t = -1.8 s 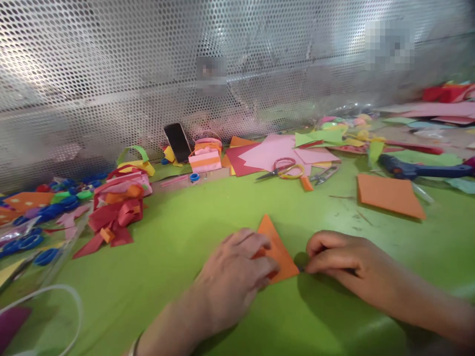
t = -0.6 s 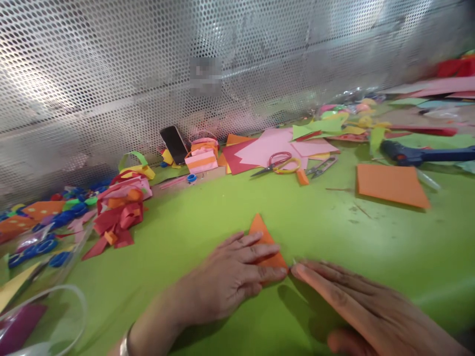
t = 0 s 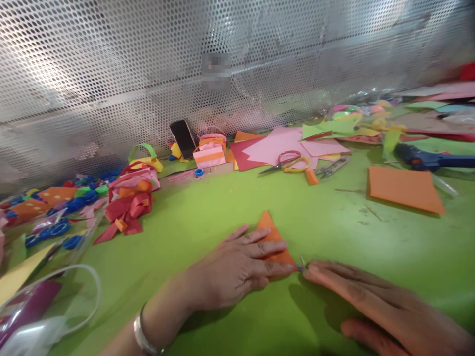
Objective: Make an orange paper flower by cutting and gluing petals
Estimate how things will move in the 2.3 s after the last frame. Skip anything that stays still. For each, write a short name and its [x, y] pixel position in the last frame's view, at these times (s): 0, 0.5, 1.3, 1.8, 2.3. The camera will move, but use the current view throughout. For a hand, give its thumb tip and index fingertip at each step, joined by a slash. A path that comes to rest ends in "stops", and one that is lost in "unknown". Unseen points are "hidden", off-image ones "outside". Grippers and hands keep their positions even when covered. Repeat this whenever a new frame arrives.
orange paper sheet: [272, 245] [278, 254] [287, 262] [288, 268] [287, 268]
thin metal blade: [302, 265] [305, 276] [314, 292] [315, 300] hidden
left hand: [274, 286]/[296, 270] [279, 302]/[309, 291] [286, 313]/[319, 300] [291, 316]/[314, 294] [288, 311]/[312, 293]
right hand: [349, 305]/[313, 274] [330, 325]/[308, 271] [341, 331]/[314, 303] [347, 319]/[318, 311] unknown

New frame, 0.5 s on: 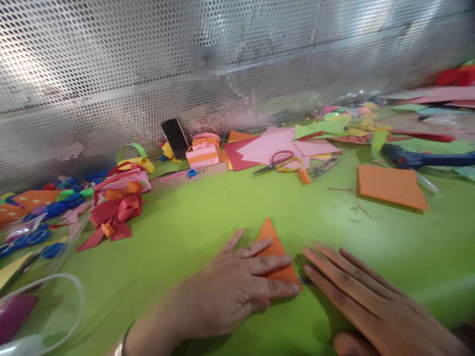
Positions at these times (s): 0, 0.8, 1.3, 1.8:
orange paper sheet: [273, 255] [282, 264] [283, 269] [283, 269]
thin metal blade: [300, 277] [309, 293] [310, 301] hidden
left hand: [275, 306]/[304, 292] [282, 316]/[315, 301] [286, 319]/[309, 295] [284, 313]/[307, 294]
right hand: [325, 325]/[302, 271] [336, 330]/[309, 304] [342, 318]/[313, 311] unknown

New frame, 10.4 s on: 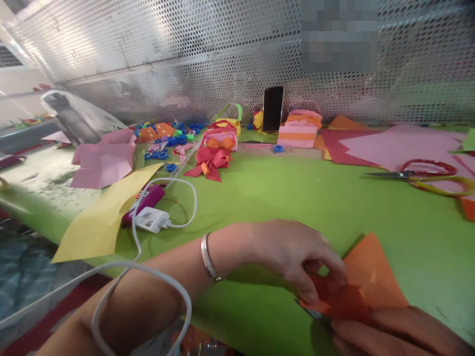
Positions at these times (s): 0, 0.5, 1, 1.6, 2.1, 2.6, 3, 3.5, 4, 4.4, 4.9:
orange paper sheet: [371, 277] [364, 265] [364, 265] [349, 232] [341, 225] [389, 189] [352, 222] [341, 221] [333, 208] [330, 216] [318, 200]
thin metal blade: [315, 313] [426, 297] outside stops
orange paper strip: [330, 295] [320, 245] [289, 177] [291, 174] [291, 174] [241, 167] [245, 163] stops
left hand: [310, 293]/[329, 295] [299, 252]/[309, 243] [291, 196]/[292, 196] [319, 201]/[301, 181] [350, 208]/[333, 205] [291, 200]/[278, 181] [328, 201]/[297, 182] [321, 183]/[299, 191] [342, 210]/[325, 211] [330, 217]/[321, 213] [312, 175]/[285, 171]

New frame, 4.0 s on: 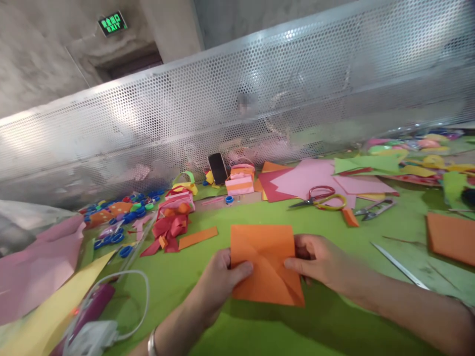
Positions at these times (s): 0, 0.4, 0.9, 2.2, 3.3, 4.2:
orange paper sheet: [265, 264] [267, 270] [256, 259] [261, 262] [285, 271] [280, 281]
left hand: [267, 266]/[267, 264] [265, 273]/[267, 266] [243, 240]/[234, 233] [253, 250]/[256, 250] [264, 269]/[261, 263] [272, 275]/[268, 256]
right hand: [278, 265]/[273, 254] [282, 242]/[290, 255] [281, 261]/[300, 273] [280, 257]/[294, 267] [297, 254]/[294, 252] [288, 256]/[306, 262]

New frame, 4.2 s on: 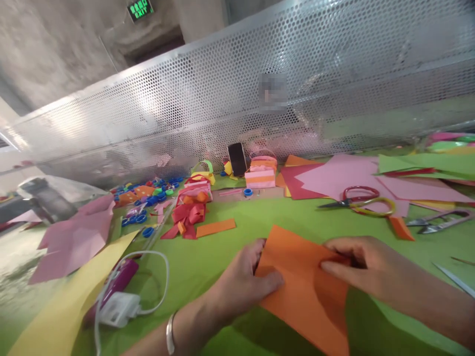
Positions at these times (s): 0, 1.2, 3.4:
orange paper sheet: [308, 287] [286, 278] [301, 258]
left hand: [300, 280]/[292, 256] [280, 253]/[276, 245] [289, 260]/[283, 279]
right hand: [316, 260]/[337, 269] [306, 288]/[322, 301] [315, 257]/[306, 244]

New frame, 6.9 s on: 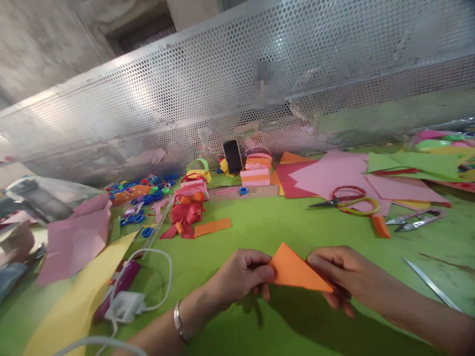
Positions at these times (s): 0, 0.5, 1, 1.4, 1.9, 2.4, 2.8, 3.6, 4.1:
orange paper sheet: [295, 270] [283, 261] [280, 257] [278, 263] [278, 264] [289, 274] [306, 265] [305, 287] [297, 278]
left hand: [285, 269]/[278, 284] [265, 243]/[287, 279] [270, 256]/[288, 286] [272, 264]/[295, 291] [281, 275]/[295, 294] [298, 288]/[300, 308] [261, 249]/[287, 282] [285, 272]/[296, 277] [266, 261]/[275, 247]
right hand: [297, 267]/[320, 289] [300, 264]/[314, 284] [307, 283]/[290, 258] [310, 282]/[288, 270] [302, 291]/[287, 257] [298, 281]/[281, 269] [309, 241]/[313, 264] [304, 259]/[291, 265] [308, 270]/[318, 281]

